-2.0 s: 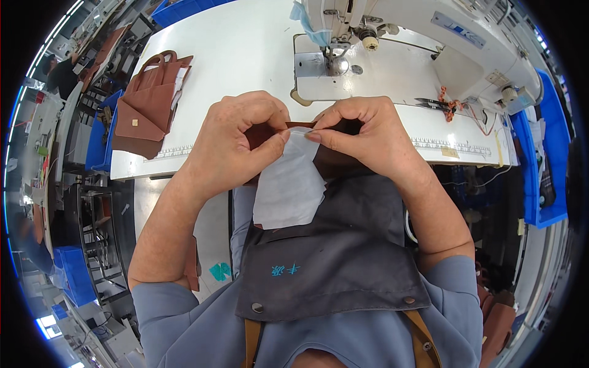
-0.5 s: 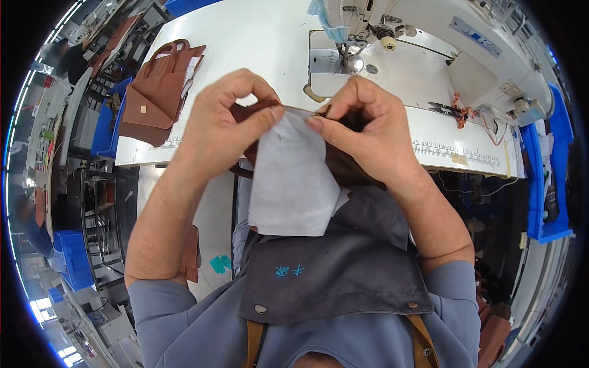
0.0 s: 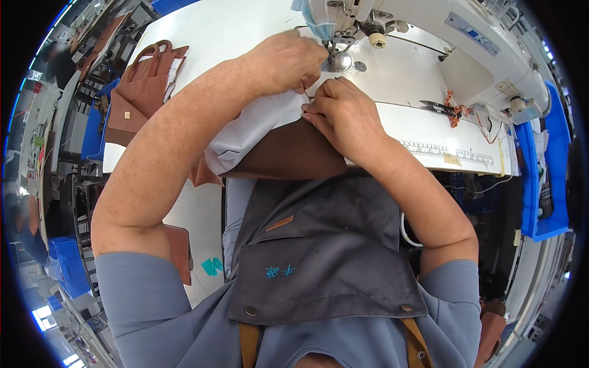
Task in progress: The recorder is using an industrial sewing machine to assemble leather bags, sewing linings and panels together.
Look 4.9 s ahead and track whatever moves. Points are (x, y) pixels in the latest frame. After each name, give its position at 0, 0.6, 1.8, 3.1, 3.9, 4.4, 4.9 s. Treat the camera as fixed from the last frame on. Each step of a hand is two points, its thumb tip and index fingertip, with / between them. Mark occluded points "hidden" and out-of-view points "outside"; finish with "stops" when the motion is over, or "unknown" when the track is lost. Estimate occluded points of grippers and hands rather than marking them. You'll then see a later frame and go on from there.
brown leather bag panel with handle and white lining: (271, 143) (262, 133) (285, 116) (282, 94) (273, 68) (278, 49) (272, 40)
left hand: (296, 88)/(299, 84) (290, 116)/(296, 98) (316, 67)/(322, 60) (314, 73)/(320, 56) (314, 80)/(324, 59) (325, 86)/(324, 58) (323, 73)/(317, 48)
right hand: (311, 116)/(311, 108) (317, 133)/(310, 114) (339, 99)/(337, 84) (339, 97)/(342, 78) (336, 84)/(341, 66) (341, 84)/(342, 71) (343, 82)/(342, 69)

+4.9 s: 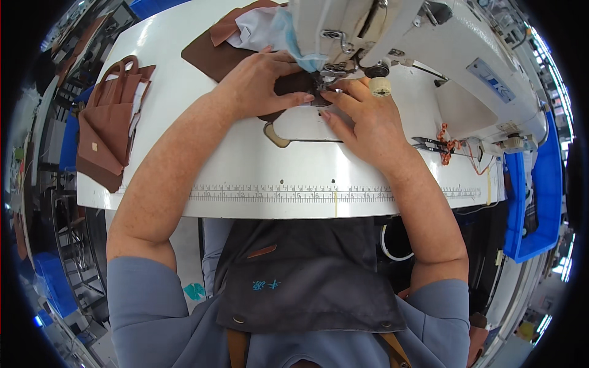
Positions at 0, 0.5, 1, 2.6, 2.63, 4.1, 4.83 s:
brown leather bag panel with handle and white lining: (248, 60) (228, 137) (274, 130) (171, 281) stops
brown leather bag panel with handle and gold plate: (107, 127) (107, 127) (107, 127) (107, 127) (107, 127) (120, 139) (126, 139)
left hand: (305, 102)/(299, 70) (321, 183)/(284, 135) (215, 93)/(200, 76) (98, 192)/(94, 185) (98, 173)/(93, 166) (117, 77)/(119, 89) (142, 72)/(148, 83)
right hand: (328, 114)/(327, 98) (312, 146)/(302, 122) (326, 134)/(310, 121) (338, 122)/(326, 115) (338, 123)/(326, 116) (146, 147)/(138, 119) (147, 149)/(137, 122)

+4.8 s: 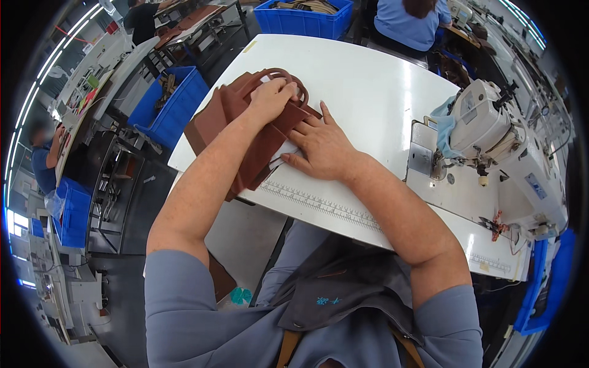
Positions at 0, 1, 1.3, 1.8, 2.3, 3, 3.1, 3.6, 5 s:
brown leather bag panel with handle and gold plate: (253, 133) (156, 150) (208, 161) (341, 174) (368, 242) (384, 243) (388, 244) (393, 243) (422, 276)
left hand: (296, 84)/(292, 96) (96, 74)/(101, 102) (89, 69)/(104, 62) outside/(268, 29) (413, 276)/(403, 270) (410, 198)/(408, 173) (409, 198)/(407, 174) (427, 194)/(421, 185) (427, 250)/(426, 243)
right hand: (286, 154)/(281, 125) (286, 153)/(282, 123) (306, 152)/(294, 123) (380, 197)/(378, 189) (464, 192)/(450, 185) (420, 197)/(437, 193) (422, 200)/(438, 191) (429, 189)/(425, 178) (435, 256)/(447, 253)

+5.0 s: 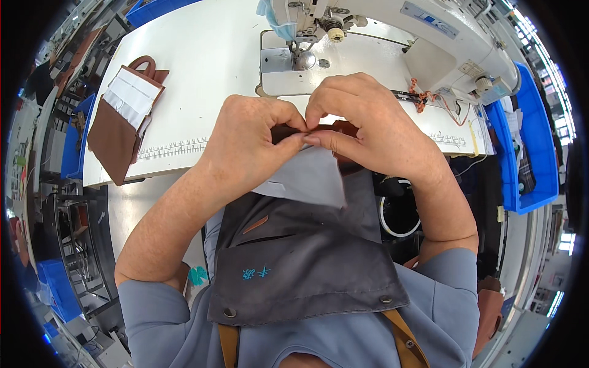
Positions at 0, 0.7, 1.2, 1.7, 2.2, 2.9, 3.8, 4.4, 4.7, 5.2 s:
brown leather bag panel with handle and gold plate: (304, 170) (307, 156) (302, 151) (287, 155) (299, 141) (301, 136) (294, 132) (257, 106) (242, 83) (242, 85)
left hand: (303, 140)/(298, 133) (294, 145)/(285, 138) (294, 133)/(276, 109) (290, 91)/(283, 73) (286, 67)/(285, 63) (286, 61)/(283, 58) (283, 57)/(279, 50) (299, 82)/(286, 59) (287, 84)/(282, 61) (287, 99)/(292, 71)
right hand: (309, 140)/(326, 130) (325, 138)/(333, 136) (322, 126)/(334, 127) (314, 91)/(317, 89) (317, 74)/(305, 70) (315, 68)/(307, 66) (315, 64)/(307, 61) (312, 81)/(316, 79) (306, 94)/(310, 83) (311, 95)/(310, 78)

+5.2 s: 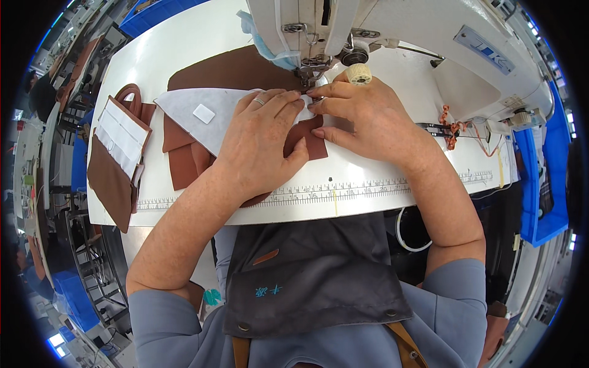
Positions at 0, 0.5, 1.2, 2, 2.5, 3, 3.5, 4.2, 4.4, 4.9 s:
brown leather bag panel with handle and gold plate: (239, 124) (238, 105) (241, 105) (240, 101) (241, 97) (241, 96) (243, 98) (179, 179) (155, 186) (246, 183)
left hand: (294, 140)/(299, 103) (283, 110)/(293, 89) (288, 101)/(299, 96) (284, 100)/(298, 96) (285, 89)/(296, 85) (286, 90)/(296, 84) (293, 93)/(298, 88) (90, 88)/(93, 97) (38, 141)/(44, 154) (151, 170)/(142, 156)
right hand: (324, 132)/(322, 109) (317, 120)/(319, 99) (320, 102)/(319, 96) (328, 104)/(321, 99) (330, 89)/(332, 83) (363, 47)/(340, 64) (361, 46)/(337, 71) (329, 110)/(330, 105) (316, 199)/(291, 168) (296, 148)/(287, 132)

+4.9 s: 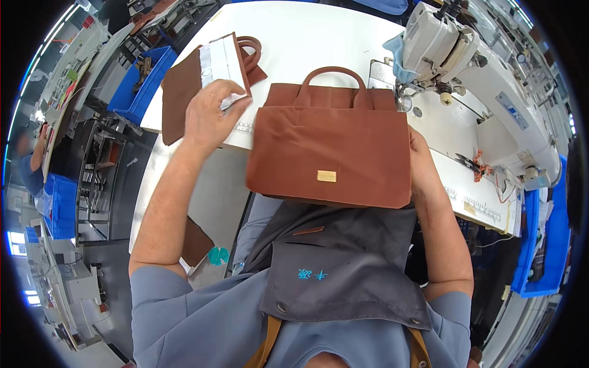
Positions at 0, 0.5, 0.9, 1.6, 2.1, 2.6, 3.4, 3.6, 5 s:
brown leather bag panel with handle and gold plate: (329, 147) (345, 158) (351, 180) (390, 175) (373, 191) (386, 186) (386, 189) (385, 190) (302, 168)
left hand: (245, 103)/(241, 88) (310, 62)/(312, 49) (380, 150)/(370, 140) (404, 171)/(355, 139) (358, 143)/(352, 119) (353, 149)/(347, 146) (363, 152)/(358, 153) (362, 153)/(358, 154) (309, 87)/(309, 84)
right hand: (383, 134)/(376, 123) (387, 140)/(375, 118) (383, 129)/(379, 127) (392, 122)/(395, 114) (378, 141)/(379, 120) (385, 148)/(391, 135) (399, 165)/(411, 165) (399, 166)/(412, 166) (337, 118)/(343, 99)

